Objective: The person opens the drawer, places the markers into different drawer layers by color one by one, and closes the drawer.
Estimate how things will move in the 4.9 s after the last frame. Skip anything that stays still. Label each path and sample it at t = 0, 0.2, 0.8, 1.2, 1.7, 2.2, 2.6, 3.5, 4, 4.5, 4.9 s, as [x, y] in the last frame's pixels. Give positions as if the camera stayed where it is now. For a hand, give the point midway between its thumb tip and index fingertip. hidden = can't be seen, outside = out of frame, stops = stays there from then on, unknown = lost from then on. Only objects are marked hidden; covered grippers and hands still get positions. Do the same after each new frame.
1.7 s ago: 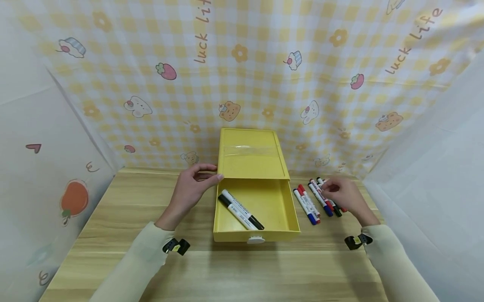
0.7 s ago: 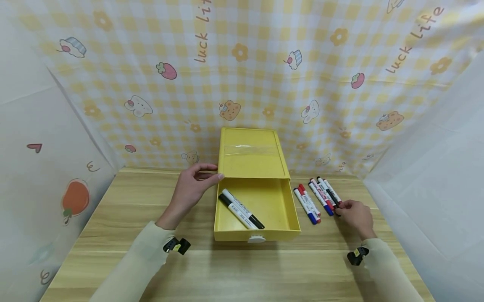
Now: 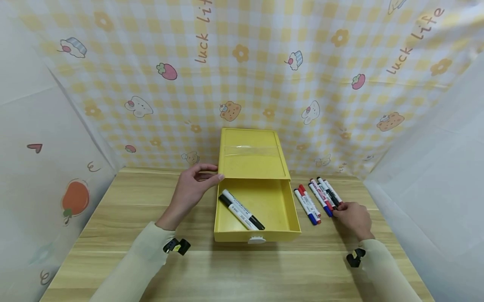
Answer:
white marker with black cap and printed label: [327, 196] [326, 196] [328, 194] [328, 191] [323, 186] [316, 181] [314, 177] [309, 170] [299, 173] [275, 188] [266, 194]
right hand: [336, 216] [336, 215] [338, 205] [338, 200] [332, 196] [326, 191] [325, 188] [325, 183] [315, 186] [293, 198] [281, 200]

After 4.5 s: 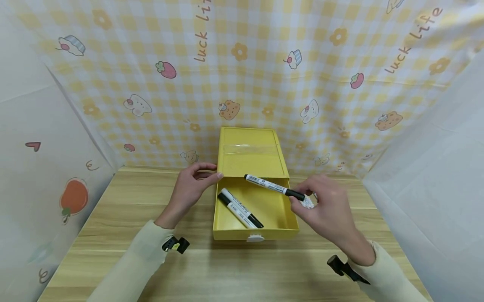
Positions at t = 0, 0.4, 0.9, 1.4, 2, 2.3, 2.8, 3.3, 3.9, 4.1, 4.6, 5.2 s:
white marker with black cap and printed label: [274, 186] [265, 192] [259, 190] [253, 190] [244, 195] [241, 196] [241, 197] stops
right hand: [292, 197] [280, 198] [272, 193] [266, 195] [263, 204] [259, 208] [258, 211] [260, 206] [286, 183] [298, 182] [316, 185] [331, 195]

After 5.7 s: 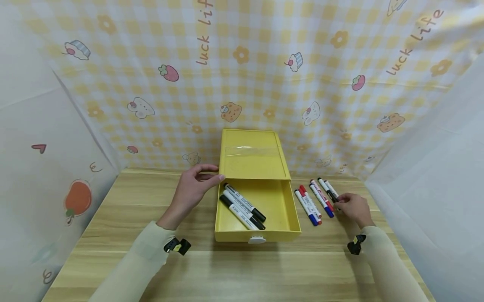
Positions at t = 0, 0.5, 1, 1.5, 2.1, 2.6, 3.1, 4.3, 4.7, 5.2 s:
white marker with black cap and dark label: [330, 193] [330, 192] [329, 192] [329, 189] [323, 185] [322, 180] [322, 176] [304, 179] [287, 191] [271, 195]
right hand: [335, 205] [334, 205] [333, 205] [334, 202] [331, 198] [331, 192] [332, 186] [319, 189] [303, 199] [285, 198]

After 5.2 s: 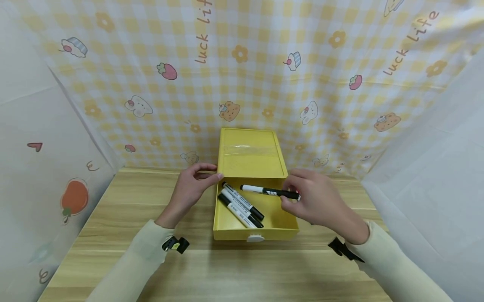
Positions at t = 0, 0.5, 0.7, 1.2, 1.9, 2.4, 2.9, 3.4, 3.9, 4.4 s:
white marker with black cap and dark label: [270, 192] [259, 188] [256, 187] [249, 187] [244, 193] [244, 194] stops
right hand: [283, 196] [269, 191] [266, 191] [259, 194] [257, 204] [261, 204] [260, 205] [263, 204] [266, 227] [263, 247]

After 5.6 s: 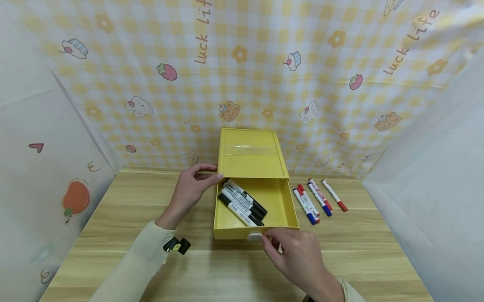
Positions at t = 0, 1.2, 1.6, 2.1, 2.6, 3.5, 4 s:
yellow drawer with white handle: [256, 208] [254, 200] [254, 197] [253, 192] [253, 189] stops
right hand: [260, 241] [258, 222] [258, 214] [257, 205] [256, 198] [255, 190] [256, 198]

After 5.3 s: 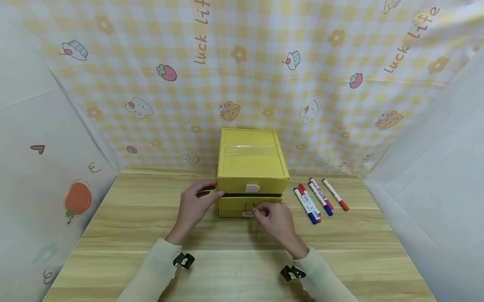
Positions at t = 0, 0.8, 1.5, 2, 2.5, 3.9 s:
yellow drawer with black loop handle: [250, 203] [250, 208] [250, 208] [250, 210] [251, 214] [252, 215]
right hand: [251, 213] [266, 222] [281, 204] [282, 209] [284, 218] [253, 242]

